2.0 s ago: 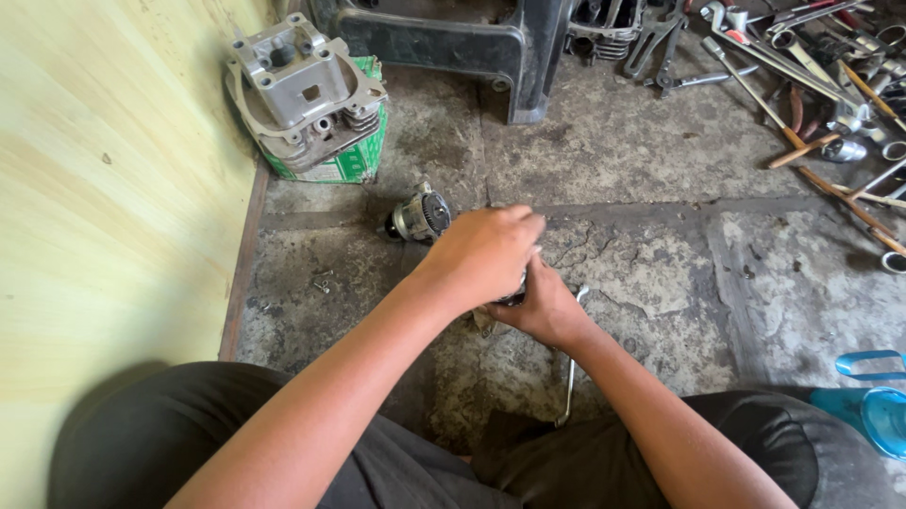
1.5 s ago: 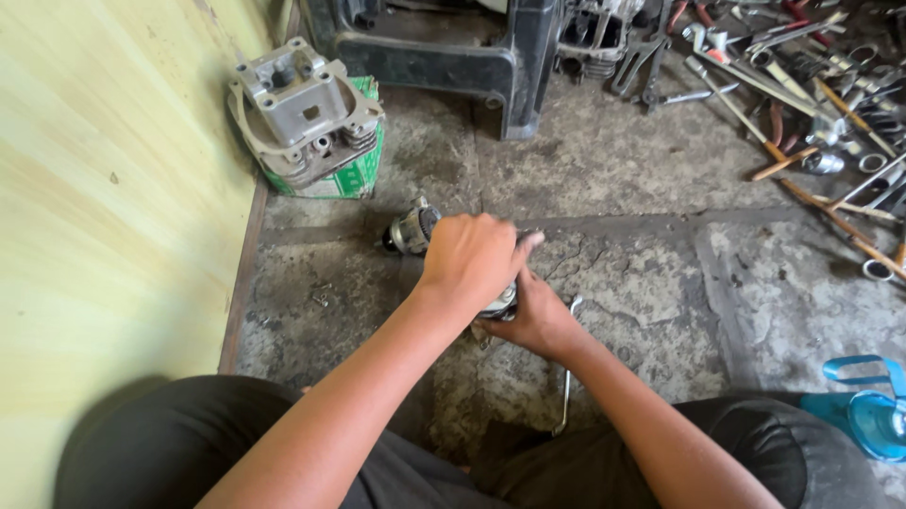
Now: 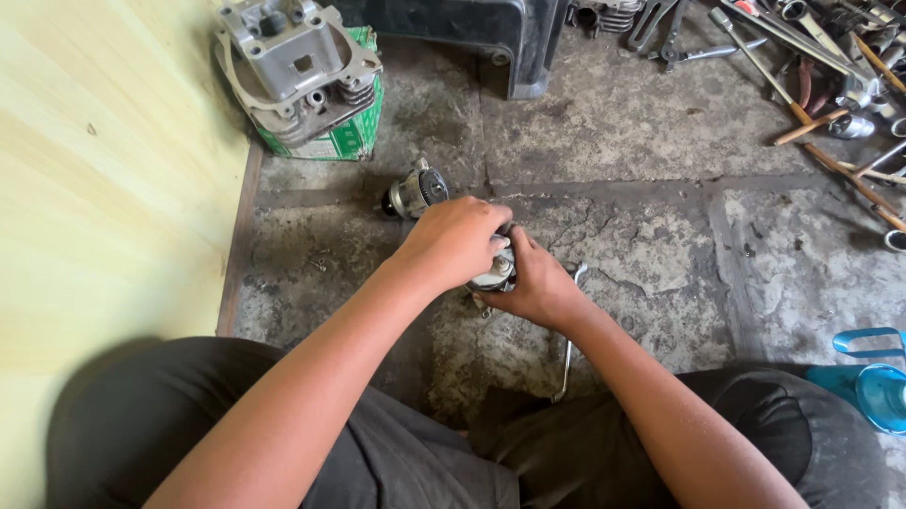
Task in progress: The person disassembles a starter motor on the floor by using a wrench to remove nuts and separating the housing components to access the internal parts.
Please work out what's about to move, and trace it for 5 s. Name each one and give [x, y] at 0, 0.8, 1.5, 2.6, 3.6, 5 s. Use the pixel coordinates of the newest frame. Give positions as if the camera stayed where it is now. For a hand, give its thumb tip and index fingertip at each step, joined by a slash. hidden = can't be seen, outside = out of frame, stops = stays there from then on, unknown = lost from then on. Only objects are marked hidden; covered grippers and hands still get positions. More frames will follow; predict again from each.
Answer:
small metal socket: [504, 229] [501, 232] hidden hidden [487, 224] [486, 221]
right hand: [481, 299]/[508, 235] [484, 303]/[509, 226] [481, 299]/[525, 242] [482, 298]/[517, 239] [486, 300]/[514, 221] [485, 299]/[523, 231]

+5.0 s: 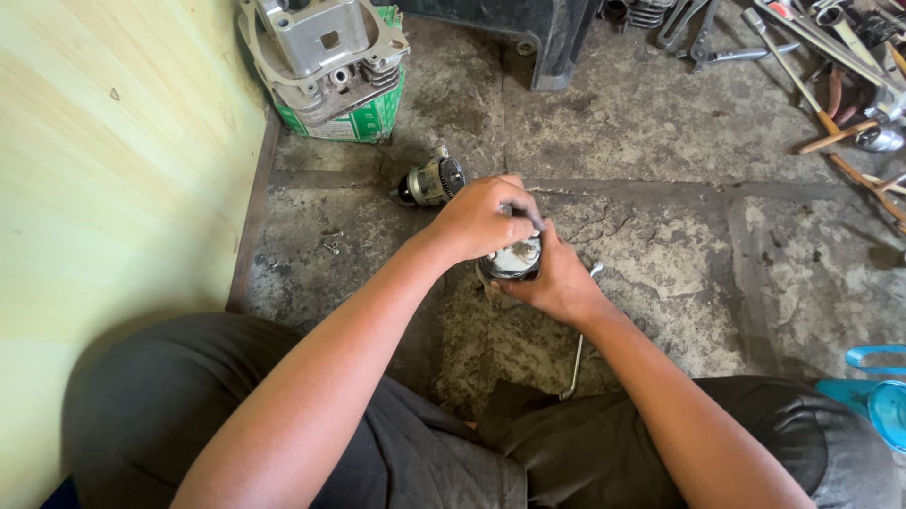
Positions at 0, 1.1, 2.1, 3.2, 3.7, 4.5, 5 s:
small metal socket: [507, 209] [519, 214] [518, 204] hidden [524, 224] [521, 217] [518, 213]
left hand: [525, 229]/[526, 225] [524, 237]/[531, 221] [537, 243]/[532, 218] [522, 230]/[535, 218] [503, 237]/[523, 228] [538, 229]/[532, 219] [523, 239]/[534, 223]

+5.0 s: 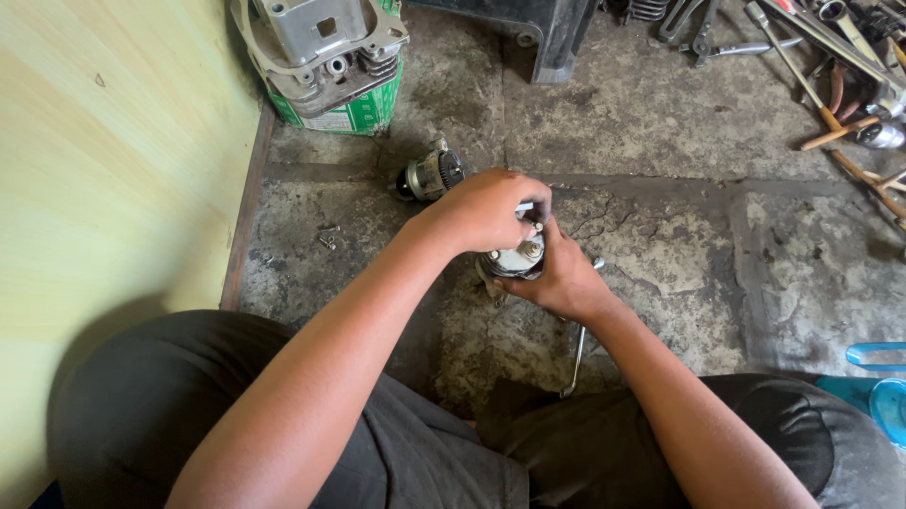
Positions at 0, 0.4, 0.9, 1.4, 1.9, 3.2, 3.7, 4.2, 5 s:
small metal socket: [525, 208] [536, 225] [528, 206] [522, 199] [524, 202] [521, 200] [523, 198] [523, 202] [518, 204]
left hand: [529, 235]/[541, 218] [550, 242]/[540, 237] [539, 237]/[541, 215] [543, 232]/[540, 213] [546, 233]/[541, 220] [542, 234]/[543, 206] [543, 236]/[534, 221] [542, 235]/[541, 215] [539, 235]/[558, 219]

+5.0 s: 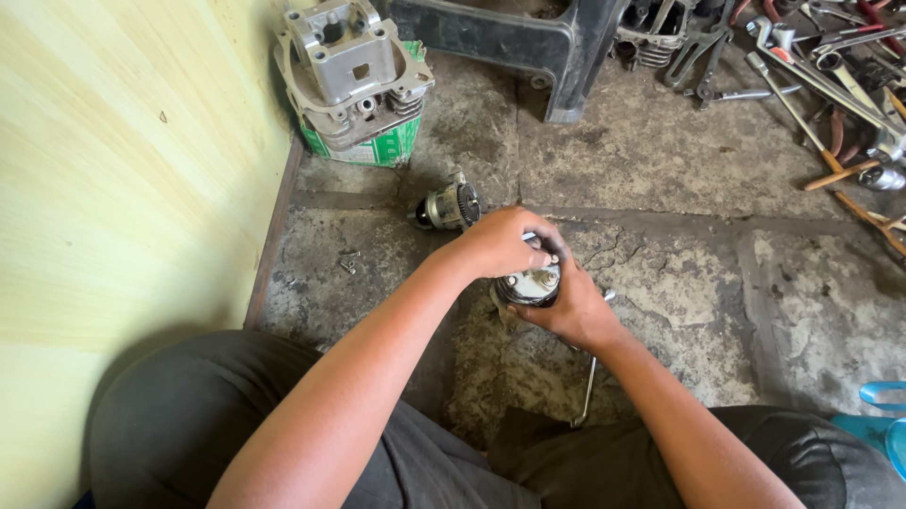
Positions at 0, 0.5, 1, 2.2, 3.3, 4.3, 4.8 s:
left hand: [550, 265]/[568, 250] [548, 263]/[567, 247] [551, 263]/[561, 247] [550, 235]/[537, 219] [563, 225]/[519, 234] [539, 259]/[527, 249] [544, 241]/[525, 235]
right hand: [517, 316]/[553, 236] [514, 310]/[553, 236] [513, 310]/[553, 232] [511, 318]/[536, 254] [510, 317]/[531, 246] [507, 318]/[528, 249] [512, 315]/[541, 256]

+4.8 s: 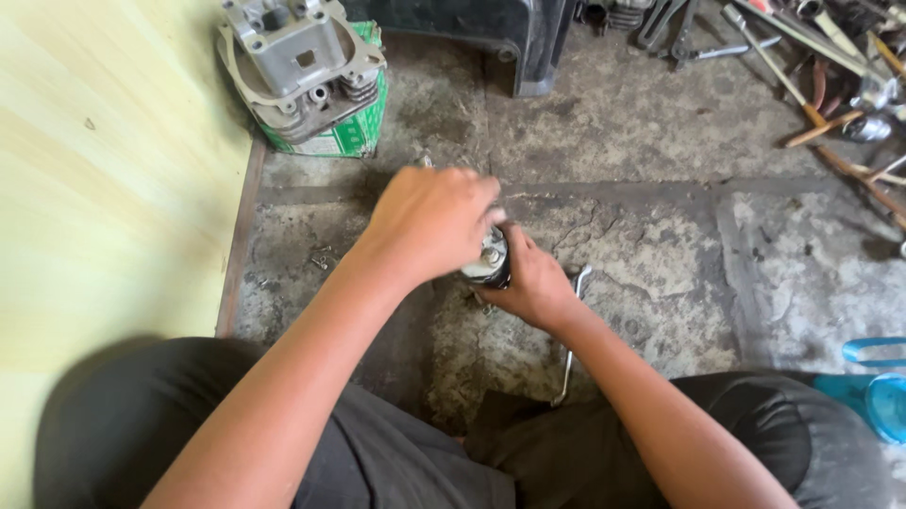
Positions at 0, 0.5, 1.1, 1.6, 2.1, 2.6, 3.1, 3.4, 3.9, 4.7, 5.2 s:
cylindrical starter motor body with silver end cap: [487, 263] [488, 245] [490, 243] [495, 244] [488, 241] [488, 242] [504, 232] [498, 233] [516, 223] [482, 249] [487, 244]
small metal socket: hidden hidden [427, 221] hidden hidden hidden hidden hidden hidden [430, 196] [454, 212]
long thin through bolt: hidden [479, 164] [432, 140] [504, 195] [488, 190] [490, 189] [492, 181] [480, 193] [376, 266] [355, 271] [341, 275]
left hand: [495, 216]/[477, 211] [449, 129]/[429, 134] [426, 148]/[433, 168] [472, 173]/[475, 204] [457, 170]/[461, 201] [460, 174]/[464, 203] [465, 166]/[457, 166] [482, 176]/[488, 184] [375, 234]/[375, 228] [449, 209]/[437, 193] [475, 223]/[448, 212]
right hand: [480, 293]/[507, 231] [478, 279]/[508, 213] [479, 278]/[508, 213] [482, 281]/[511, 215] [478, 282]/[512, 200] [478, 280]/[506, 199] [489, 264]/[534, 195] [484, 271]/[506, 193] [499, 255]/[545, 168] [475, 287]/[509, 194] [476, 279]/[505, 192]

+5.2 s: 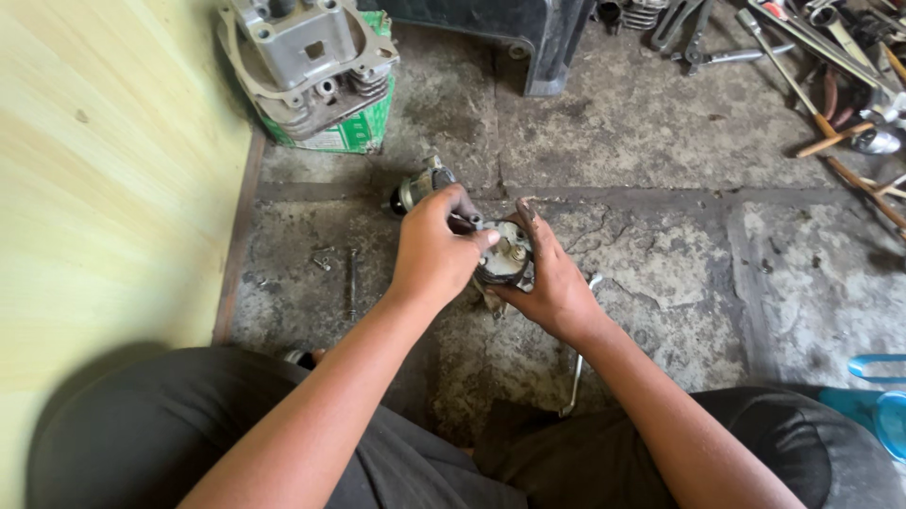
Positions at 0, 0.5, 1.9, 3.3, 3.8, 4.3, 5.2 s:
cylindrical starter motor body with silver end cap: [504, 254] [506, 254] [500, 264] [494, 230] [493, 233] [493, 241] [506, 223]
silver ring wrench: [580, 351] [580, 351] [580, 351] [567, 230] [571, 194] [503, 188] [519, 180]
small metal socket: [473, 222] [489, 233] hidden [565, 308] stops
left hand: [494, 234]/[466, 222] [500, 250]/[487, 230] [508, 305]/[487, 248] [510, 264]/[478, 223] [506, 267]/[473, 219] [506, 274]/[481, 222] [517, 268]/[482, 204]
right hand: [491, 291]/[525, 202] [491, 291]/[527, 203] [568, 336]/[585, 345] [592, 242]/[597, 270] [577, 220]/[586, 235] [507, 225]/[520, 207] [529, 219]/[540, 202]

